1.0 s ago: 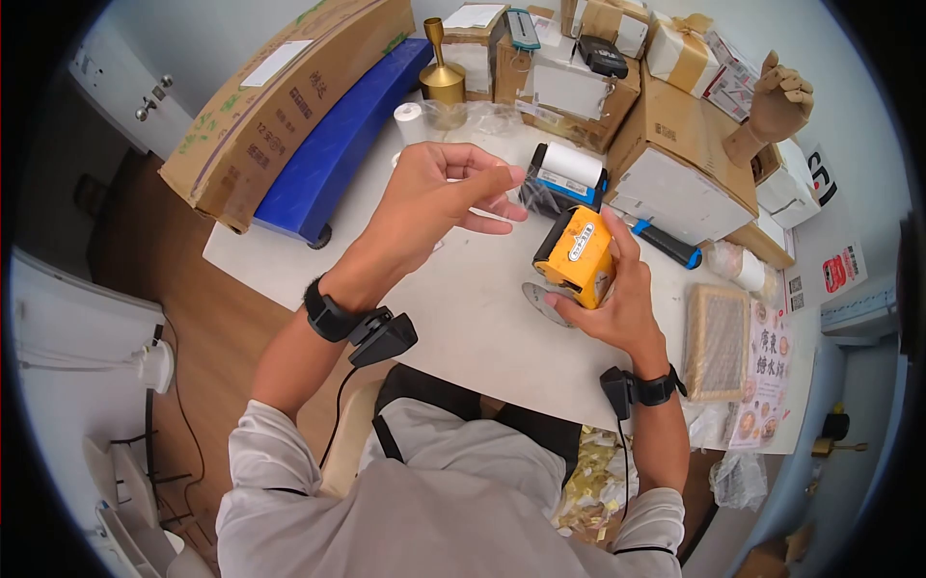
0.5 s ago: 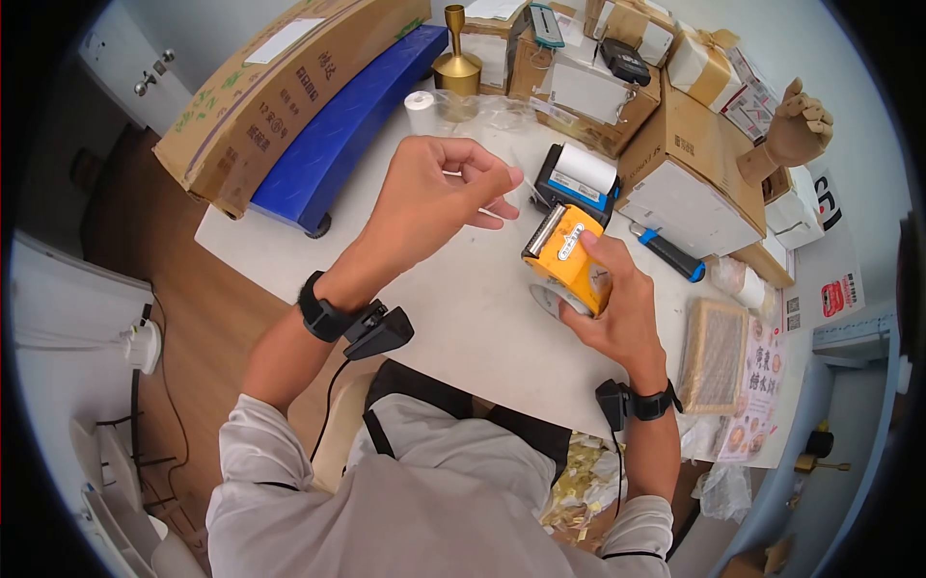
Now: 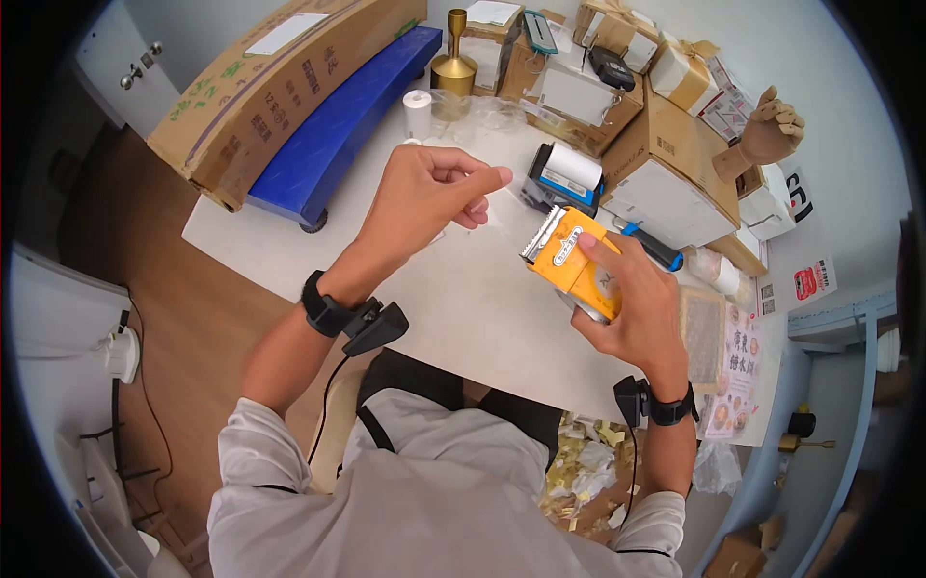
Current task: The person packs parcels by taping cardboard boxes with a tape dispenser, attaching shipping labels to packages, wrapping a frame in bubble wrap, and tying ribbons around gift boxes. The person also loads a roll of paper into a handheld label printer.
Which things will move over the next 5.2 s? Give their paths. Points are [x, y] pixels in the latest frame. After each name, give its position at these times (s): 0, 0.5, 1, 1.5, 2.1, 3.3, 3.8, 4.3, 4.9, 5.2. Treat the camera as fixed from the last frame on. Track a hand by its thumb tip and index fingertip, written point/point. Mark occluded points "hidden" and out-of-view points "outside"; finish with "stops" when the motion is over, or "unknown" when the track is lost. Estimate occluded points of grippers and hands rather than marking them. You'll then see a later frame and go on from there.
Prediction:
yellow tape dispenser: [576, 264] [565, 258] [570, 252] [488, 36] [235, 56] [254, 48] stops
strip of clear tape: [524, 198] [516, 206] [528, 204] [458, 167] hidden [569, 238] [607, 239] [638, 231] stops
left hand: [507, 180]/[494, 193] [493, 202]/[492, 191] [502, 211]/[499, 203] [448, 159]/[447, 175] [422, 165]/[432, 169] [565, 245]/[552, 217] [595, 242]/[582, 232] [637, 230]/[620, 219] [639, 225]/[627, 221] [631, 232]/[622, 233]
right hand: [584, 307]/[582, 238] [583, 308]/[560, 230] [592, 300]/[562, 218] [488, 98]/outside [236, 74]/[212, 36] [584, 244]/[584, 239] [625, 230]/[621, 228] [648, 226]/[641, 228] stops

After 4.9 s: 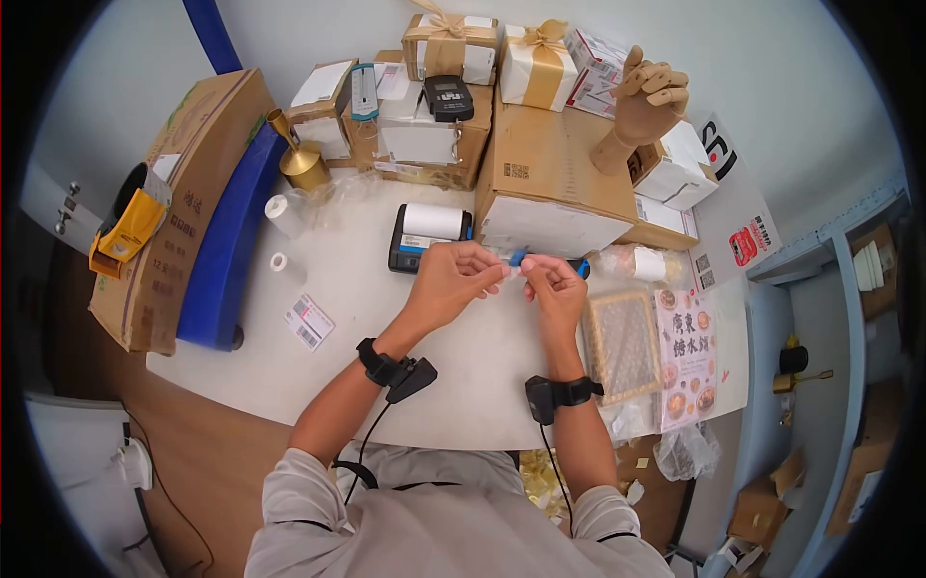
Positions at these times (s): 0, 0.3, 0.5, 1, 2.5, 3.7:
strip of clear tape: [515, 266] [513, 265] [532, 256] [547, 253] [546, 239] [542, 242]
left hand: [505, 267]/[497, 262] [504, 272]/[498, 273] [516, 257]/[509, 258] [537, 254]/[530, 253] [537, 239]/[522, 239] [533, 261]/[523, 245]
right hand: [528, 261]/[527, 257] [524, 264]/[528, 257] [549, 255]/[555, 249] [556, 252]/[571, 243] [559, 240]/[575, 238] [561, 255]/[557, 247]

